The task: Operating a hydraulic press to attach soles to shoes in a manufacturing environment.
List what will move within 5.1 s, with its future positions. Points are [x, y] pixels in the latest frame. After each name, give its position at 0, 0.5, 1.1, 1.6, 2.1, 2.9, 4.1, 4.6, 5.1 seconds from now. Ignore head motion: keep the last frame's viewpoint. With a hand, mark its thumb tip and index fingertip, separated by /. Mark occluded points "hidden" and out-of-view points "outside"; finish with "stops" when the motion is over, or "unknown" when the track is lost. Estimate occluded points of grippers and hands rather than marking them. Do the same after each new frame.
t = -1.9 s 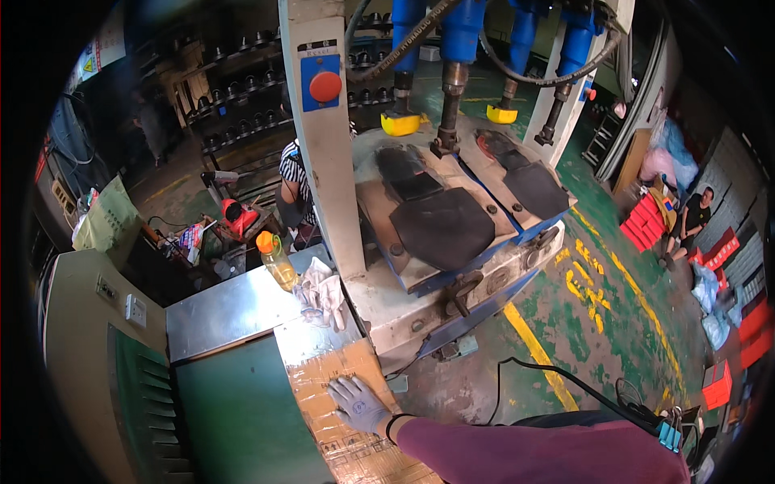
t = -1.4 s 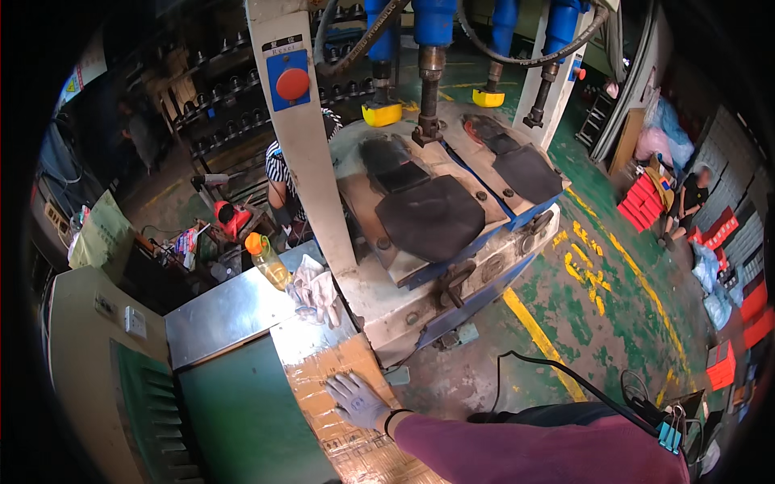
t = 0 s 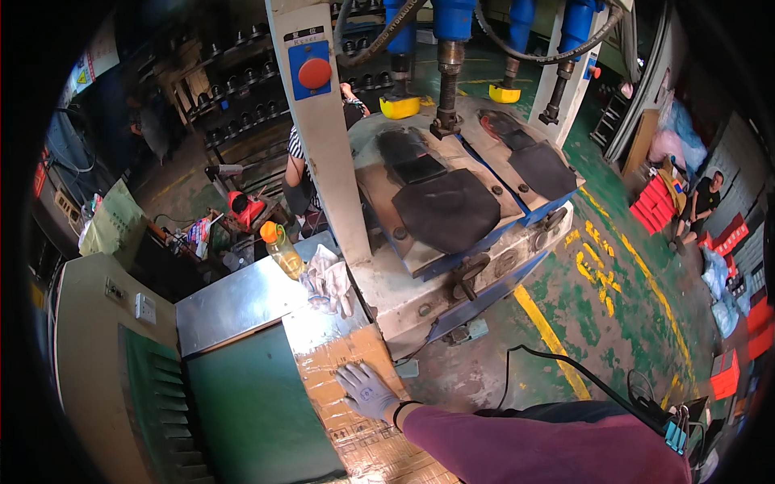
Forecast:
green strip curtain: [161, 411] [161, 411] [161, 411] [161, 411] [161, 411] [161, 411] [161, 411] [143, 421] [176, 439]

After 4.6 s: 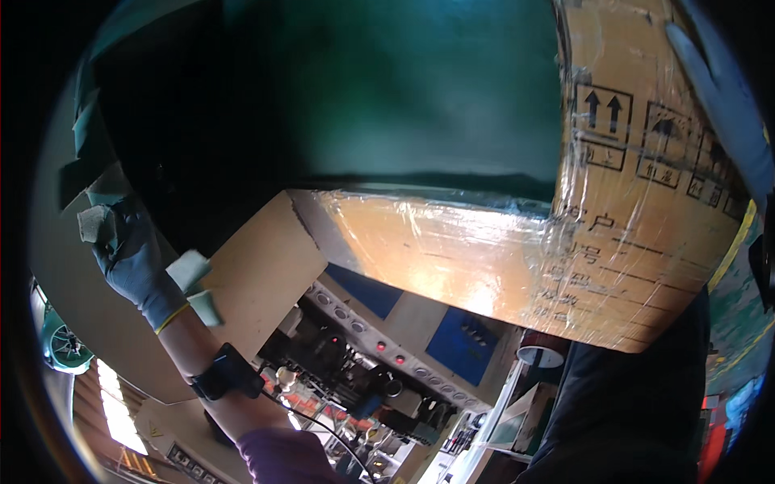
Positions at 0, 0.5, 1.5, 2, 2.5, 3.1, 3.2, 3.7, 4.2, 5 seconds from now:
green strip curtain: [97, 181] [147, 166] [170, 173] stops
left hand: [98, 231]/[101, 199] [213, 162]/[203, 142] [707, 364]/[707, 350] unknown

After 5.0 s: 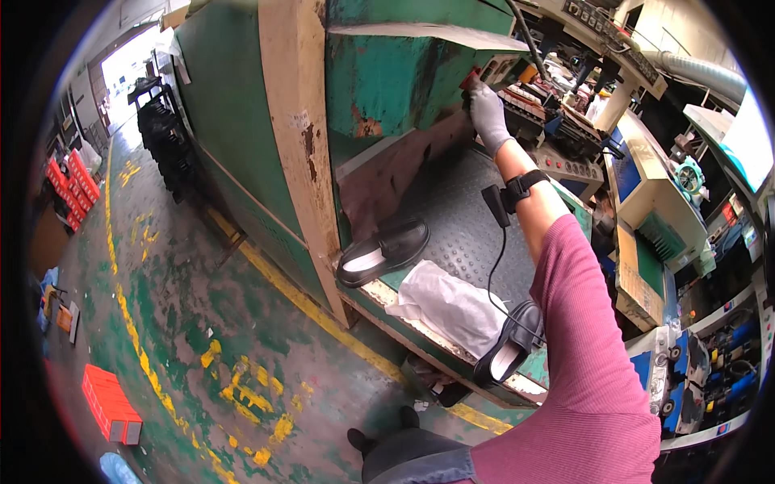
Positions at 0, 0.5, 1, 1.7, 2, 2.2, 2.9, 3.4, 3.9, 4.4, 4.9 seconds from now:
red mushroom button: [470, 80] [461, 80] [454, 78] [450, 80] [452, 77] [455, 79] hidden hidden hidden hidden hidden
left hand: [313, 461]/[316, 459] [313, 469]/[315, 466] [316, 477]/[316, 472] outside/[324, 482] [323, 481]/[322, 476] [324, 478]/[322, 472] [324, 474]/[326, 470] [353, 437]/[356, 432] [377, 421]/[382, 416] [380, 413]/[386, 409] [377, 415]/[383, 412]
right hand: [471, 74]/[470, 85] [473, 77]/[468, 92] [466, 73]/[467, 82] [465, 80]/[469, 87] [462, 73]/[463, 79] [463, 74]/[460, 80] [468, 132]/[450, 158] [374, 357]/[373, 357] [408, 318]/[413, 313] [406, 305]/[409, 299] [385, 309]/[388, 300]

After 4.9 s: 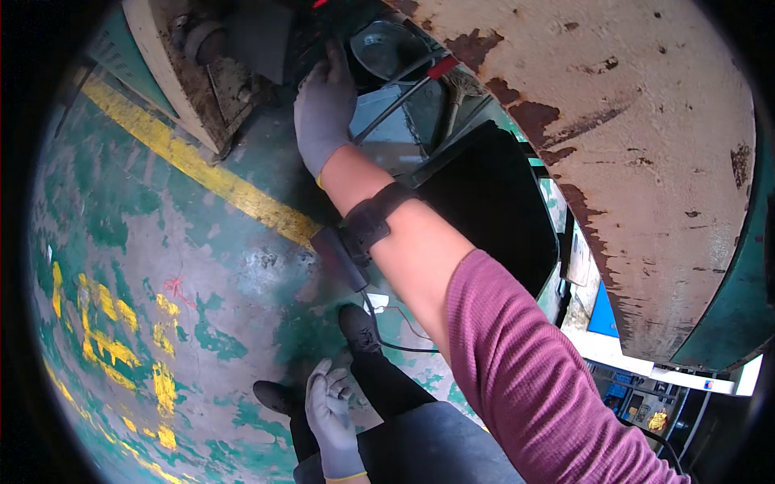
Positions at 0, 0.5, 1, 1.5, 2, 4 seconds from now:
left hand: [315, 378]/[325, 361] [309, 379]/[319, 363] [313, 373]/[322, 355] [294, 459]/[306, 448] outside [721, 327]/[724, 306]
right hand: [321, 63]/[333, 42] [316, 53]/[313, 49] [344, 48]/[345, 27] outside outside [659, 356]/[656, 356]

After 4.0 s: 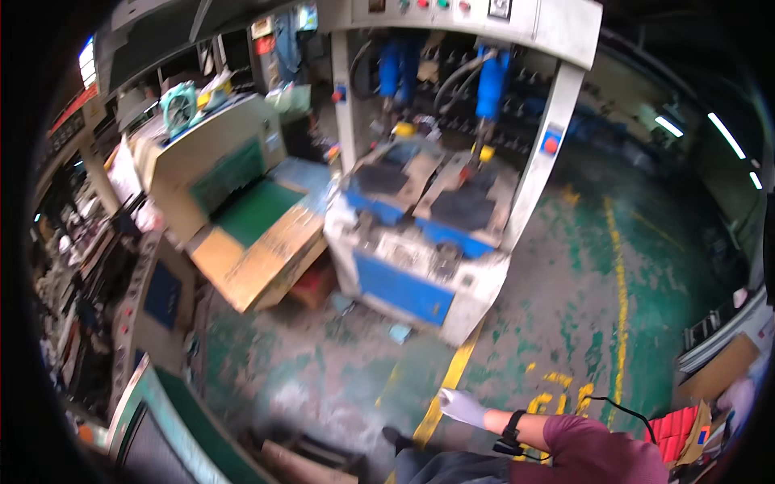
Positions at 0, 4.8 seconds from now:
left hand: outside [235, 355]/[239, 360]

